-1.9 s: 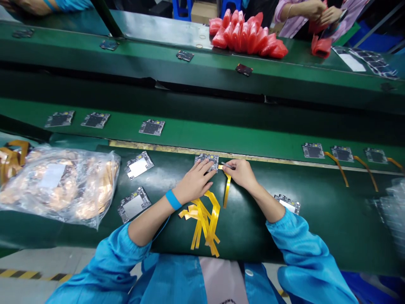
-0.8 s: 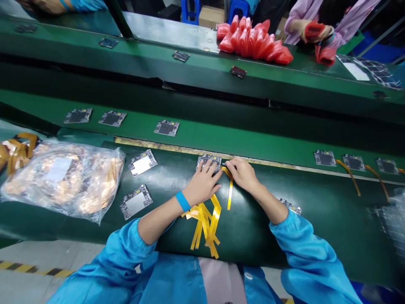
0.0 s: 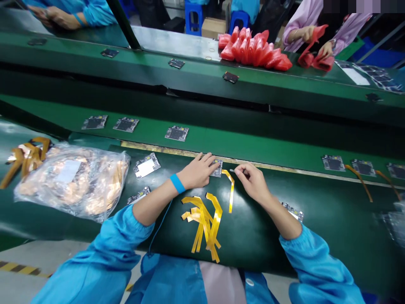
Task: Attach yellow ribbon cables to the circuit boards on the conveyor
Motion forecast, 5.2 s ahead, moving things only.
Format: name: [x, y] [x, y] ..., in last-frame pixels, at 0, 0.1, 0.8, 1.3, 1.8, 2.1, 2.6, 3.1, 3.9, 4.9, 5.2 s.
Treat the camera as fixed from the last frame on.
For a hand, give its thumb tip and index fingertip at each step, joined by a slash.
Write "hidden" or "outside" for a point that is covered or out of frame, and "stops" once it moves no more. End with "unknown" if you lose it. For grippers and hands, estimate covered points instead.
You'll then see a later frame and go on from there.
dark circuit board: [212, 167] [212, 168] [223, 126] stops
dark circuit board: [177, 133] [177, 133] [187, 135] [188, 134] [212, 169] stops
yellow ribbon cable: [232, 188] [232, 189] [322, 143] stops
yellow ribbon cable: hidden hidden [219, 220] [223, 219] [234, 195] [236, 193] [234, 190] [231, 190] stops
small gray stick tool: [233, 171] [240, 177] [209, 200] [218, 192] [235, 177] [235, 172] [232, 170] [230, 170] stops
left hand: [209, 176]/[220, 165] [209, 173]/[221, 166] [187, 142]/[194, 129] [184, 142]/[195, 127] [208, 175]/[219, 163] [220, 172]/[216, 170] [217, 171]/[217, 170] [217, 174]/[214, 172] [219, 173]/[215, 169] [212, 187]/[215, 180] [215, 193]/[217, 179]
right hand: [236, 170]/[235, 174] [234, 178]/[234, 179] [209, 202]/[210, 199] [216, 192]/[216, 194] [230, 179]/[227, 178] [230, 176]/[228, 172] [228, 173]/[226, 174] [227, 172]/[225, 174] stops

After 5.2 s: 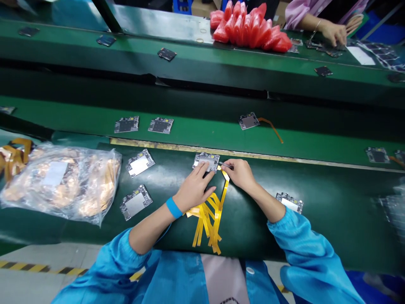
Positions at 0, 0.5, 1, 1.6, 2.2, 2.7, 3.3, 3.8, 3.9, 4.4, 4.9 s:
dark circuit board: [206, 162] [205, 163] [206, 162] [209, 165] [217, 139] [226, 130] stops
dark circuit board: [161, 125] [161, 125] [161, 125] [161, 125] [161, 125] [187, 128] [198, 134] [212, 168] stops
yellow ribbon cable: [226, 186] [225, 185] [226, 189] [230, 188] [243, 156] [276, 146] stops
yellow ribbon cable: hidden hidden hidden hidden hidden hidden hidden [216, 219] [217, 218] [219, 209] [218, 212]
small gray stick tool: [225, 165] [225, 165] [227, 163] [229, 160] [241, 159] [237, 164] [211, 198] [216, 193] [217, 193] [223, 188] [218, 191]
left hand: [213, 187]/[215, 173] [219, 189]/[219, 169] [219, 188]/[218, 169] [211, 179]/[217, 168] [204, 146]/[215, 135] [181, 137]/[191, 123] [191, 143]/[201, 127] [204, 173]/[214, 157] [206, 170]/[214, 157] [219, 169]/[215, 167] [216, 169]/[216, 167]
right hand: [222, 167]/[220, 168] [222, 166]/[220, 168] [220, 166]/[217, 166] [231, 160]/[230, 164] [244, 157]/[241, 161] [230, 166]/[231, 167] [209, 201]/[207, 196] [205, 201]/[204, 198] [206, 199]/[205, 196] [218, 192]/[216, 189] [215, 194]/[214, 195]

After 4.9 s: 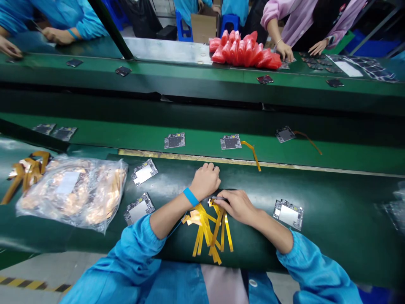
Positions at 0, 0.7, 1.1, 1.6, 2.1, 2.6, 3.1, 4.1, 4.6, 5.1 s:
dark circuit board: [210, 176] [209, 176] [209, 175] [209, 175] [208, 175] [208, 175] [208, 174] [211, 176] [193, 137] [219, 141]
dark circuit board: [175, 140] [175, 140] [175, 140] [175, 140] [175, 140] [175, 140] [175, 140] [175, 140] [175, 140] [225, 144]
yellow ribbon cable: [219, 220] [228, 196] [229, 195] [228, 195] [227, 195] [227, 195] [227, 195] [231, 196] [218, 143] [245, 140]
small gray stick tool: [218, 198] [226, 176] [227, 176] [226, 177] [225, 177] [225, 177] [229, 173] [238, 165] [244, 163] [245, 162]
left hand: [216, 177]/[216, 175] [213, 194]/[219, 181] [213, 197]/[218, 181] [213, 199]/[217, 181] [213, 199]/[217, 182] [214, 200]/[219, 181] [217, 201]/[219, 182] [204, 181]/[214, 173] [183, 143]/[188, 130] [221, 150]/[223, 141]
right hand: [215, 201]/[214, 203] [224, 179]/[223, 179] [224, 178]/[223, 179] [224, 179]/[222, 179] [223, 179]/[221, 180] [223, 179]/[221, 180] [221, 175]/[220, 179] [239, 163]/[239, 170] [246, 162]/[244, 167] [245, 164]/[243, 168]

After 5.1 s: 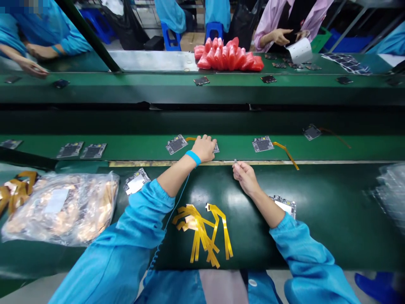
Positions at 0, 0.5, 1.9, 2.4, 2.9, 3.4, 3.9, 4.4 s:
dark circuit board: [211, 147] [221, 149] [239, 162] [235, 162] [209, 180] stops
yellow ribbon cable: hidden hidden [229, 224] [235, 219] [233, 201] [232, 197] [229, 196] [227, 196]
small gray stick tool: [235, 162] [220, 198] [227, 205] [231, 198] [228, 178] [229, 175] [225, 176] [224, 176]
left hand: [213, 152]/[214, 144] [220, 147]/[228, 130] [229, 165]/[244, 157] [226, 168]/[234, 158] [208, 189]/[213, 176] [209, 188]/[217, 181] [210, 186]/[211, 184] [211, 188]/[211, 185]
right hand: [235, 165]/[234, 169] [216, 200]/[216, 200] [221, 207]/[222, 209] [225, 201]/[226, 204] [225, 181]/[225, 184] [226, 178]/[225, 180] [224, 179]/[223, 179] [224, 179]/[222, 179]

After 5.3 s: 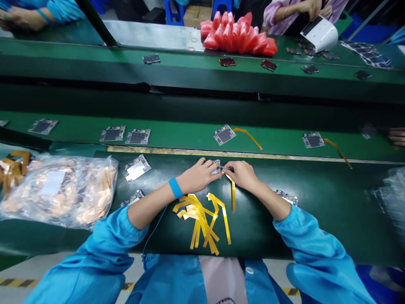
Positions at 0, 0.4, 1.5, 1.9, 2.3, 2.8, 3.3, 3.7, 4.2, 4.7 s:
dark circuit board: [213, 168] [212, 168] [203, 151] [196, 128] stops
dark circuit board: [138, 136] [138, 136] [138, 136] [155, 136] [161, 135] [197, 167] [200, 173] [202, 173] stops
yellow ribbon cable: [234, 188] [236, 191] [228, 164] [224, 130] stops
yellow ribbon cable: [225, 214] [225, 214] [225, 214] [225, 214] [225, 214] [225, 221] [226, 223] [220, 212] [225, 201] [227, 190]
small gray stick tool: hidden hidden [245, 157] [236, 167] [225, 179] [218, 188] [212, 197] [216, 192] [224, 182] [222, 169]
left hand: [215, 178]/[222, 174] [214, 178]/[221, 175] [201, 158]/[210, 146] [162, 141]/[169, 130] [160, 143]/[169, 128] [197, 177]/[206, 158] [203, 180]/[209, 164] [204, 180]/[212, 168] [204, 179]/[213, 176] [206, 178]/[208, 173]
right hand: [224, 170]/[223, 171] [223, 170]/[222, 171] [247, 155]/[245, 163] [244, 159]/[241, 164] [220, 182]/[222, 182] [214, 197]/[215, 199] [216, 196]/[218, 197] [215, 194]/[214, 196] [216, 187]/[219, 189] [219, 173]/[219, 174]

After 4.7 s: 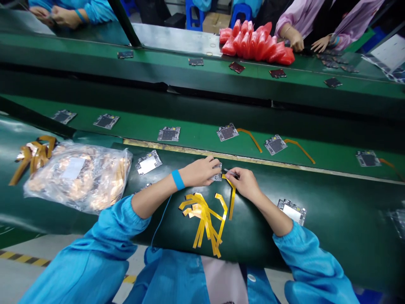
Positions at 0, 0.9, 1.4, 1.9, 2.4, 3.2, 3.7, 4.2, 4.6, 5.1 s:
dark circuit board: [213, 171] [213, 171] [214, 171] [214, 170] [215, 169] [221, 149] [230, 133] stops
dark circuit board: [168, 133] [168, 133] [168, 133] [168, 133] [168, 133] [168, 133] [200, 139] [193, 137] [211, 165] [214, 172]
yellow ribbon cable: [234, 193] [234, 191] [233, 191] [233, 192] [235, 194] [244, 162] [256, 136] stops
small gray stick tool: [230, 172] [227, 170] [227, 170] hidden hidden [254, 160] [245, 167] [217, 195] hidden hidden
left hand: [213, 179]/[216, 175] [214, 180]/[218, 177] [214, 179]/[218, 177] [214, 179]/[223, 176] [214, 180]/[222, 178] [214, 157]/[224, 146] [199, 144]/[207, 134] [191, 143]/[196, 130] [208, 171]/[216, 159] [211, 180]/[221, 173]
right hand: [227, 176]/[226, 176] [227, 173]/[225, 175] [227, 173]/[224, 175] [225, 172]/[225, 175] [224, 173]/[225, 175] [256, 158]/[253, 167] [238, 168]/[238, 173] [220, 198]/[221, 199] [221, 197]/[221, 197] [222, 198]/[221, 193]

